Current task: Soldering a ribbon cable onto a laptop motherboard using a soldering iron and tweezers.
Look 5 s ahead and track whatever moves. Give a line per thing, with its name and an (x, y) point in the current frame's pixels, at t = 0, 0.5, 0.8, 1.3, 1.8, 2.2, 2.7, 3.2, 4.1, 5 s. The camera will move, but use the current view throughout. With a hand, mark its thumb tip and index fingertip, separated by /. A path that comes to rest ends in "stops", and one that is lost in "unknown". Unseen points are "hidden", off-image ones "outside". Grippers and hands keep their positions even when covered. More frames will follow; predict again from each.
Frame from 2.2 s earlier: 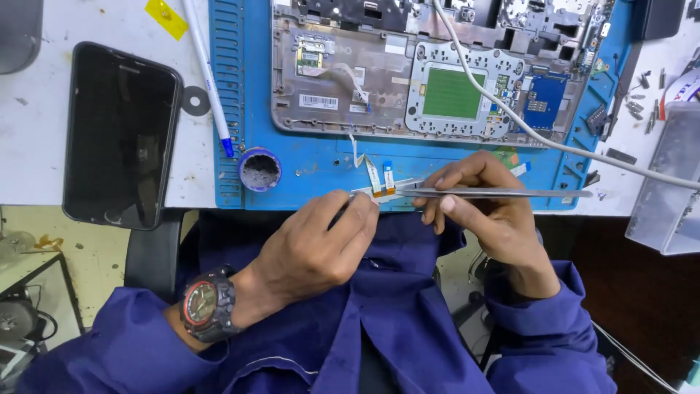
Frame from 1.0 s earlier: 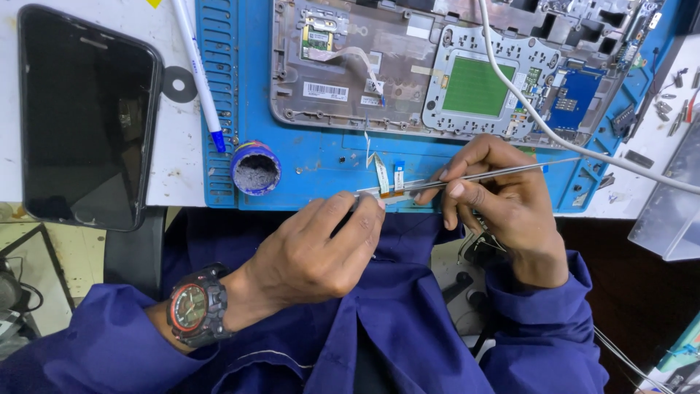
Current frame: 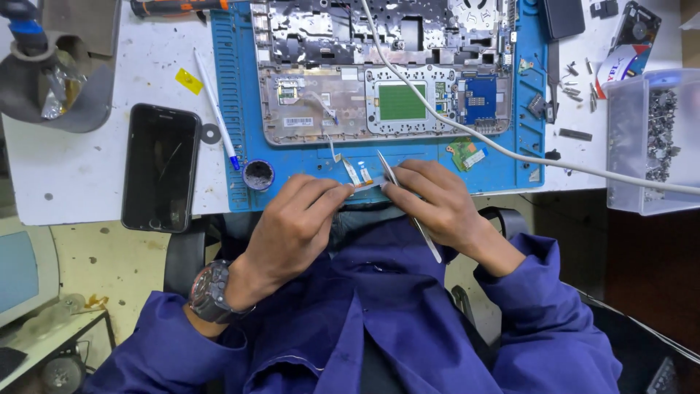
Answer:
metal tweezers: (410, 208) (461, 186) (465, 188) (468, 210) (444, 187) (454, 153) (456, 138) (455, 139) (454, 138) (485, 140)
narrow circuit board with ribbon cables: (366, 185) (385, 180) (385, 188) (395, 194) (388, 162) (397, 128) stops
left hand: (337, 194)/(350, 188) (366, 185)/(374, 161) (368, 192)/(374, 173) (376, 195)/(375, 189) (370, 172)/(369, 167) (388, 174)/(380, 140) (388, 174)/(375, 137) (385, 171)/(377, 140) (380, 170)/(377, 143) (379, 169)/(377, 144)
right hand: (399, 202)/(383, 189) (413, 171)/(417, 165) (418, 177)/(419, 170) (425, 200)/(431, 191) (432, 168)/(422, 159) (439, 135)/(431, 125) (439, 129)/(434, 120) (435, 133)/(432, 121) (437, 132)/(433, 121) (454, 130)/(462, 120)

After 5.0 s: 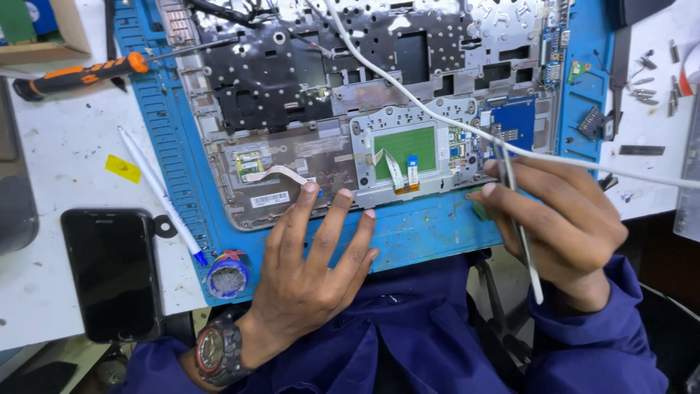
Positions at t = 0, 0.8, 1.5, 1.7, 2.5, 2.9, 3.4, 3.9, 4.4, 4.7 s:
metal tweezers: (517, 219) (479, 213) (442, 275) (468, 291) (461, 286) (470, 289) (472, 300) (479, 269) (465, 311) (438, 281)
narrow circuit board with ribbon cables: (400, 192) (402, 193) (368, 261) (369, 260) (384, 284) (390, 284) (384, 302) (359, 250) (359, 249) (356, 255)
left hand: (376, 244)/(371, 217) (379, 250)/(368, 215) (333, 284)/(335, 282) (330, 283)/(332, 281) (341, 319)/(345, 300) (337, 313)/(347, 285) (354, 342)/(347, 314) (324, 265)/(330, 263) (338, 268)/(333, 251) (337, 268)/(332, 257)
right hand: (473, 197)/(484, 189) (457, 203)/(453, 188) (410, 262)/(414, 255) (421, 289)/(419, 269) (435, 277)/(426, 267) (437, 287)/(444, 279) (437, 299)/(436, 292) (439, 258)/(441, 246) (467, 321)/(461, 323) (442, 284)/(441, 276)

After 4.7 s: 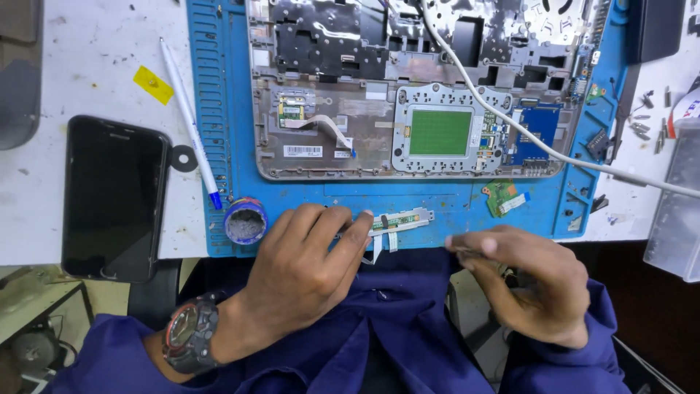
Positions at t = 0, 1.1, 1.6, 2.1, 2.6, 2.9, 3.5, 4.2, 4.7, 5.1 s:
metal tweezers: (472, 254) (448, 225) (454, 248) (490, 218) (493, 215) (492, 211) (486, 231) (486, 263) (485, 274) (475, 267)
narrow circuit board with ribbon cables: (385, 223) (375, 221) (385, 220) (386, 218) (382, 220) (383, 220) (384, 220) (389, 238) stops
left hand: (368, 231)/(366, 219) (358, 227)/(369, 217) (366, 224)/(371, 216) (352, 223)/(388, 220) (381, 232)/(377, 234) (377, 233)/(376, 234) (366, 233)/(375, 232) (377, 248)/(375, 246) (381, 251)/(379, 251) (375, 244)/(378, 252)
right hand: (473, 259)/(480, 246) (427, 222)/(416, 217) (432, 256)/(420, 244) (454, 217)/(453, 216) (459, 217)/(456, 212) (453, 218)/(452, 211) (457, 228)/(449, 218) (448, 249)/(446, 245) (454, 274)/(441, 257) (452, 258)/(440, 257)

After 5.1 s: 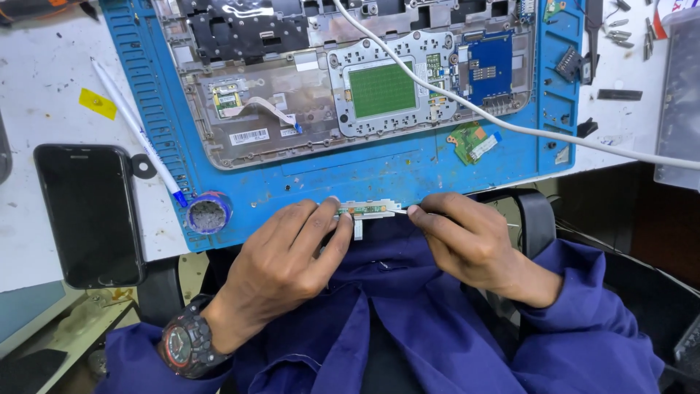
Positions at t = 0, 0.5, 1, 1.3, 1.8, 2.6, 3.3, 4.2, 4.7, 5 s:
metal tweezers: (451, 219) (455, 219) (456, 221) (453, 239) (437, 247) (452, 243) (432, 254) (457, 219) (447, 223) (446, 224)
right hand: (427, 215)/(415, 215) (427, 213)/(412, 212) (430, 220)/(413, 211) (427, 243)/(415, 224) (415, 245)/(398, 221) (421, 236)/(406, 221) (398, 235)/(395, 223) (423, 216)/(409, 212) (425, 213)/(405, 212) (424, 211)/(404, 213)

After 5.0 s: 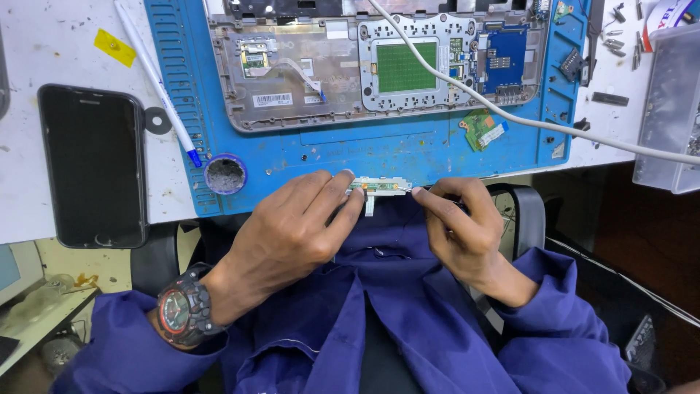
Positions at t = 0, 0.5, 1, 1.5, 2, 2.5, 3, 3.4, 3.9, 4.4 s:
metal tweezers: (457, 204) (457, 203) (457, 203) (460, 198) (459, 215) (452, 226) (431, 219) stops
left hand: (347, 192)/(354, 193) (348, 192)/(353, 193) (351, 202)/(355, 194) (347, 208)/(355, 195) (343, 210)/(355, 194) (343, 216)/(356, 196) stops
right hand: (435, 192)/(416, 192) (437, 194)/(418, 191) (438, 193)/(417, 192) (443, 192)/(423, 193) (448, 211)/(425, 200) (431, 224)/(410, 199) (416, 221)/(401, 201) (445, 220)/(406, 201) (439, 218)/(404, 202) (437, 221)/(403, 201)

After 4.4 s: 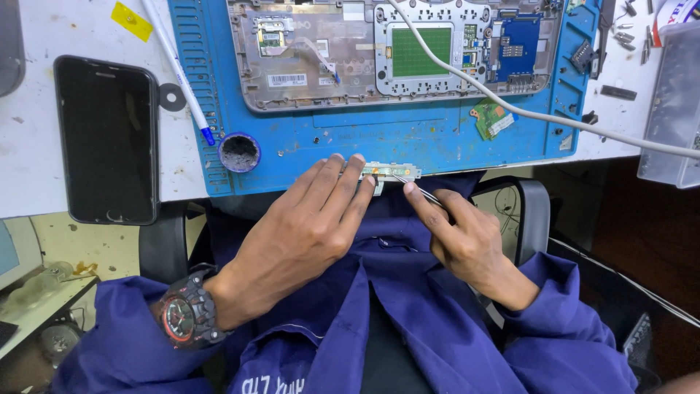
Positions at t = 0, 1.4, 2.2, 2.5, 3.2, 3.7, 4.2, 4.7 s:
metal tweezers: (440, 204) (423, 206) (411, 214) (414, 212) (413, 212) (412, 207) (436, 224) (444, 182)
left hand: (351, 203)/(367, 177) (328, 203)/(343, 180) (326, 207)/(345, 179) (327, 202)/(344, 177) (332, 211)/(344, 175) (331, 211)/(343, 175) (329, 208)/(344, 179) (342, 163)/(344, 171)
right hand: (444, 208)/(411, 188) (431, 221)/(394, 186) (422, 222)/(389, 192) (429, 226)/(390, 190) (423, 222)/(391, 191) (424, 217)/(386, 186) (427, 223)/(400, 196) (417, 181)/(415, 168)

